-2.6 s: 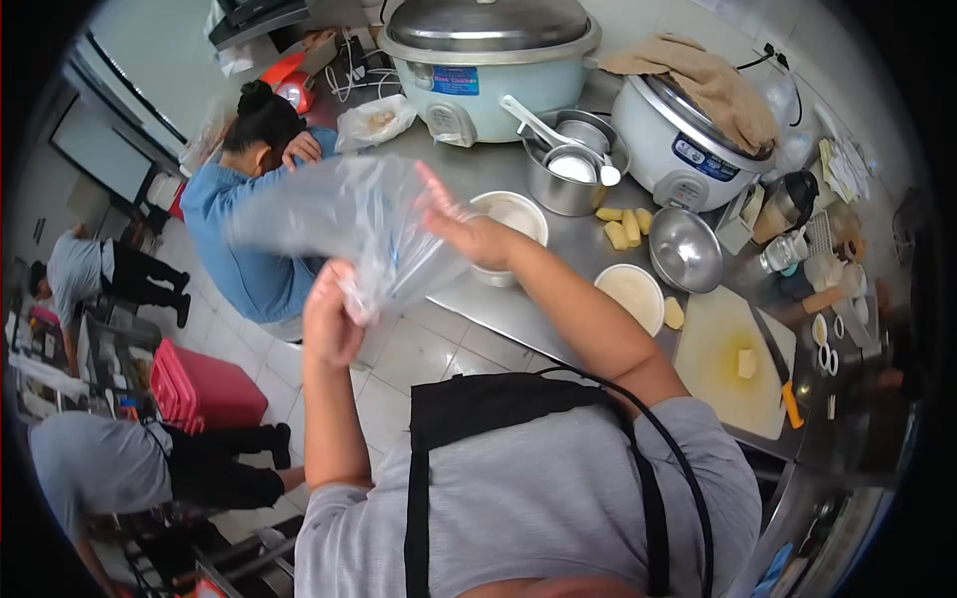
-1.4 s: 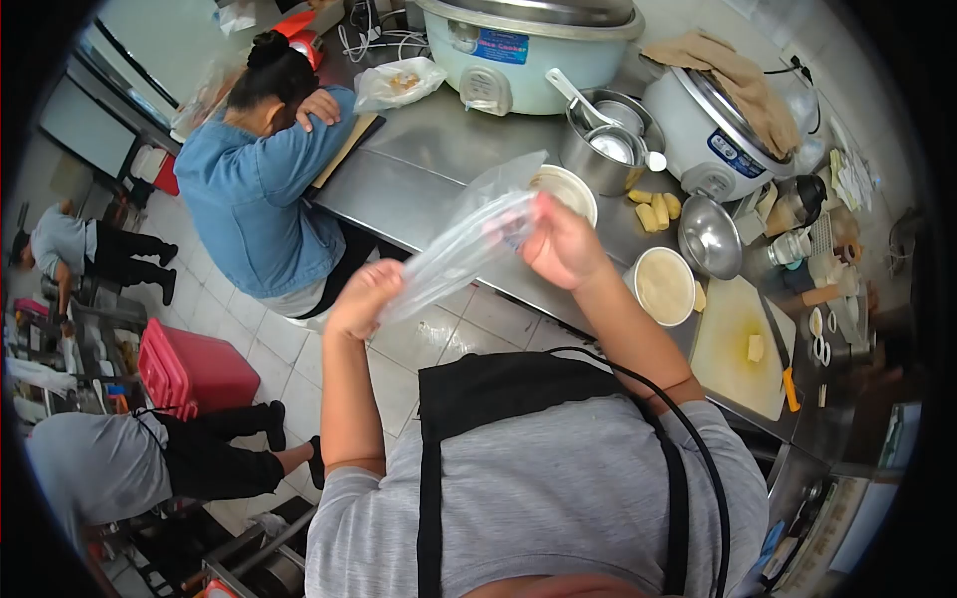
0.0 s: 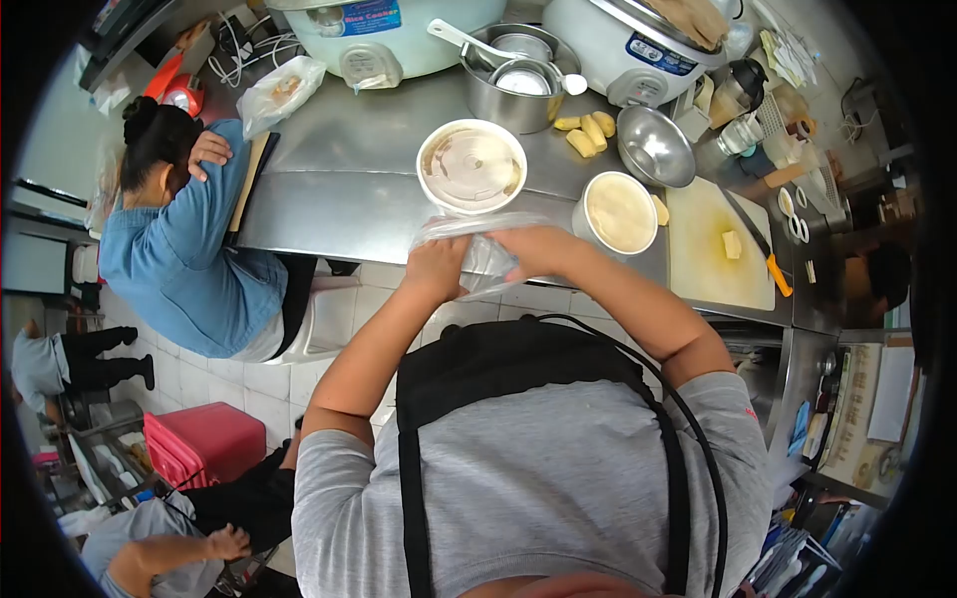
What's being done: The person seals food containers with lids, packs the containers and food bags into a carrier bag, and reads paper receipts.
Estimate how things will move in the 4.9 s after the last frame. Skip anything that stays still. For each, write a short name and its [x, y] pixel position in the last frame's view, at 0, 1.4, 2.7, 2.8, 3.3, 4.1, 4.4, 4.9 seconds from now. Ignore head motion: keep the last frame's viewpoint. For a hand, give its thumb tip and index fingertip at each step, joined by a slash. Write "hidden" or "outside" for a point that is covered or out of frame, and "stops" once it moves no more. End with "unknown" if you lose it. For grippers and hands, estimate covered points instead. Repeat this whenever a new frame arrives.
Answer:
clear plastic bag: [481, 254] [491, 249] [443, 226] [434, 208] [436, 194] [464, 191] [477, 171] [493, 146]
large lidded white food bowl: [471, 166] [472, 147] [479, 185] [480, 184] [484, 173] [507, 169] stops
left hand: [463, 288]/[464, 233] [460, 225]/[452, 209] [431, 173]/[432, 173] [424, 160]/[424, 156] [437, 200]/[439, 212] [436, 133]/[434, 137] [438, 142]/[435, 142] [425, 146]/[414, 134]
right hand: [512, 279]/[496, 238] [497, 176]/[503, 157] [521, 216]/[524, 173] [521, 215]/[525, 172] [517, 209]/[528, 172] [510, 137]/[506, 100] [495, 106]/[488, 101] [574, 99]/[570, 94]

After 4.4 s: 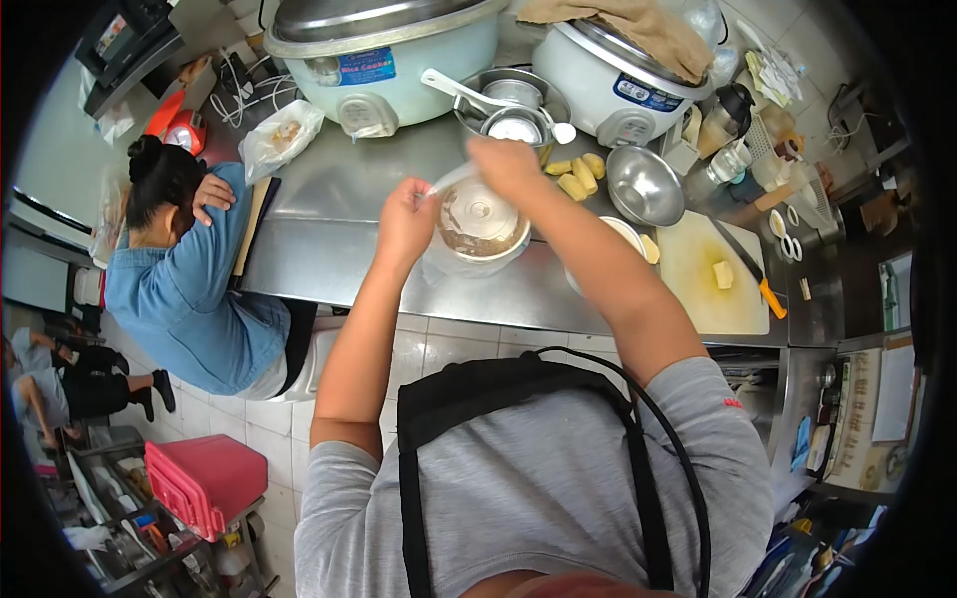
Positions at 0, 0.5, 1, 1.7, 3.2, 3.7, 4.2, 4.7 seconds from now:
clear plastic bag: [471, 224] [485, 203] [490, 184] [525, 210] [489, 215] [501, 205] [498, 200] [496, 222]
left hand: [433, 198]/[430, 198] [421, 206]/[410, 193] [404, 90]/[403, 104] [487, 133]/[491, 141] [498, 222]/[496, 199] [516, 184]/[517, 171] [521, 235]/[501, 184] [518, 212]/[513, 199]
right hand: [487, 158]/[480, 154] [563, 151]/[559, 145] [557, 136]/[547, 120] [503, 229]/[487, 220] [482, 214]/[473, 192] [472, 230]/[499, 185] [481, 190]/[494, 167] [506, 251]/[523, 196]

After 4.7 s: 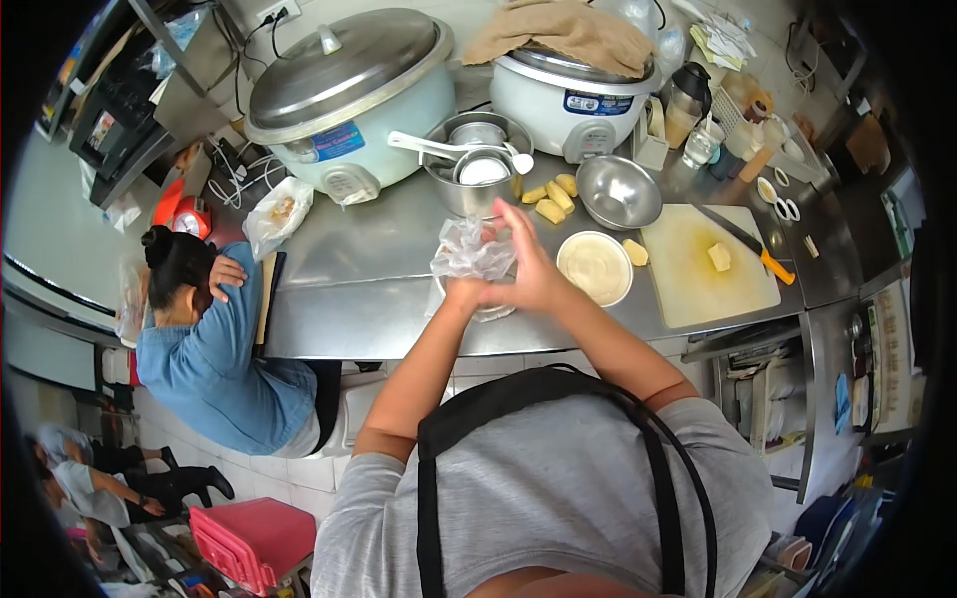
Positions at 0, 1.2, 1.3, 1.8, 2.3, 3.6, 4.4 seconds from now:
clear plastic bag: [476, 260] [484, 240] [490, 297] [503, 276] [618, 190] [456, 267] [474, 285]
large lidded white food bowl: [478, 278] [478, 278] [478, 278] [503, 278] [642, 187] [455, 264] [468, 275]
left hand: [493, 247]/[488, 236] [492, 242]/[480, 224] [493, 249]/[487, 237] [492, 251]/[489, 243] [628, 64]/[633, 52] [444, 244]/[440, 241] [466, 253]/[461, 253]
right hand: [477, 285]/[483, 233] [436, 296]/[438, 282] [475, 266]/[474, 252] [530, 245]/[537, 237] [660, 56]/[638, 70] [445, 257]/[444, 269] [468, 239]/[467, 237]

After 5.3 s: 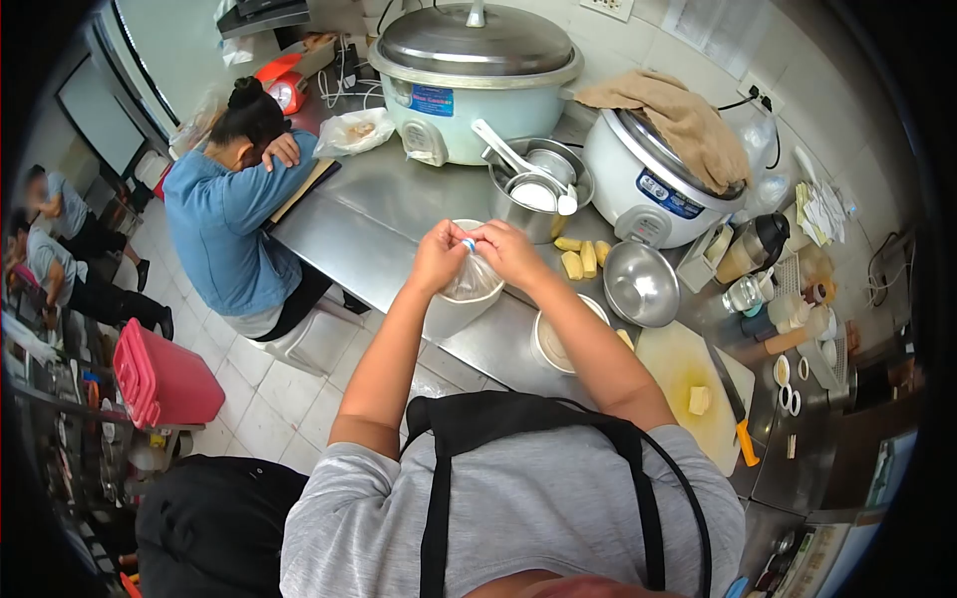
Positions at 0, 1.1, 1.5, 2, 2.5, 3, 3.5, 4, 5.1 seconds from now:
clear plastic bag: [465, 281] [463, 287] [478, 275] [477, 253] [476, 255] [487, 269] [498, 275] stops
large lidded white food bowl: [465, 269] [464, 274] [479, 265] [482, 242] [480, 243] [490, 261] [504, 270] stops
left hand: [467, 241]/[463, 239] [471, 251]/[462, 247] [482, 241]/[473, 237] [453, 204]/[451, 189] [448, 224]/[461, 217] [459, 237]/[472, 229] [443, 230]/[444, 223] [331, 161]/[348, 170] [334, 52]/[344, 57]
right hand: [478, 246]/[473, 237] [469, 240]/[474, 238] [489, 228]/[490, 230] [566, 213]/[566, 217] [527, 229]/[505, 232] [544, 244]/[520, 247] [639, 252]/[620, 246] [841, 152]/[835, 134] unknown

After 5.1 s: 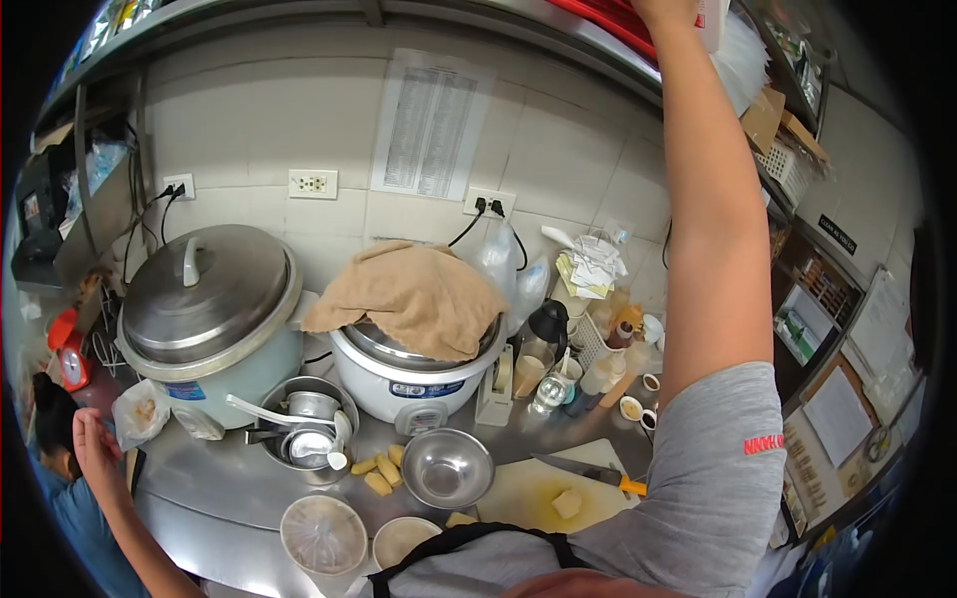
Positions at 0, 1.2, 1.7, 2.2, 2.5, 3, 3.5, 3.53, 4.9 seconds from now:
red carrier bag: hidden hidden hidden hidden [658, 221] [644, 391] [520, 411] [490, 412] outside
left hand: [84, 413]/[93, 414] [90, 269]/[88, 246] unknown
right hand: outside [607, 4]/[609, 9] unknown

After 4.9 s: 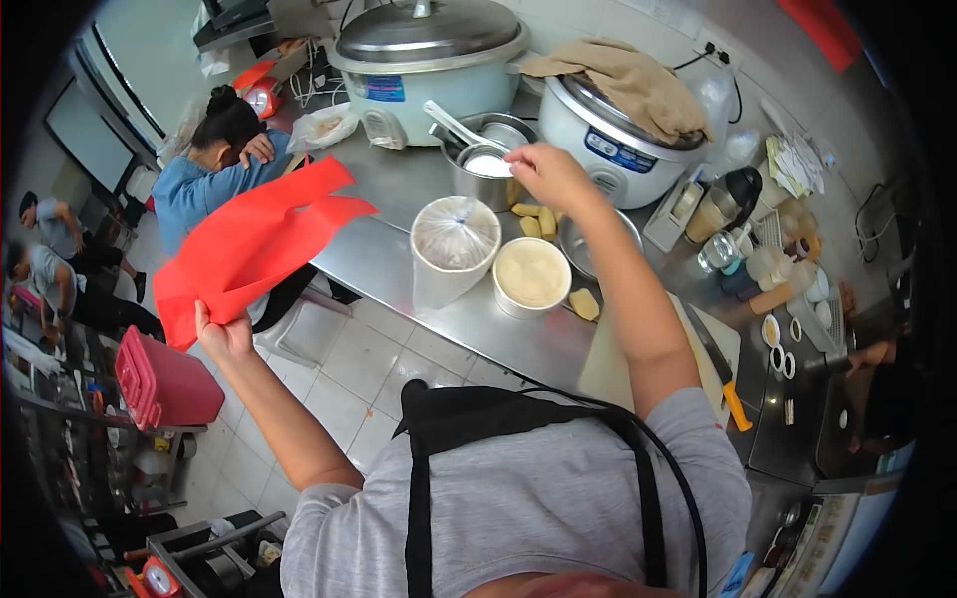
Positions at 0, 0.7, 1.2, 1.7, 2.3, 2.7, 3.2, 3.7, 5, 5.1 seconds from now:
red carrier bag: [254, 247] [278, 199] [284, 200] [291, 183] [295, 208] [295, 215] [291, 200] [300, 186] [302, 197] [304, 189]
left hand: [196, 300]/[202, 279] [231, 217]/[243, 205] [241, 214]/[254, 201] [256, 200]/[270, 187] [240, 223]/[241, 224] [276, 204]/[277, 207] [277, 200]/[277, 199] [261, 218]/[266, 207] [238, 209]/[235, 202] [233, 205]/[231, 197]
right hand: [514, 170]/[509, 164] [459, 144]/[467, 146] [453, 142]/[460, 141] [340, 178]/[345, 169] [326, 187]/[342, 188] [306, 203]/[321, 204] [309, 201]/[326, 199] [340, 152]/[337, 156] [340, 195]/[332, 184] [366, 182]/[362, 171]

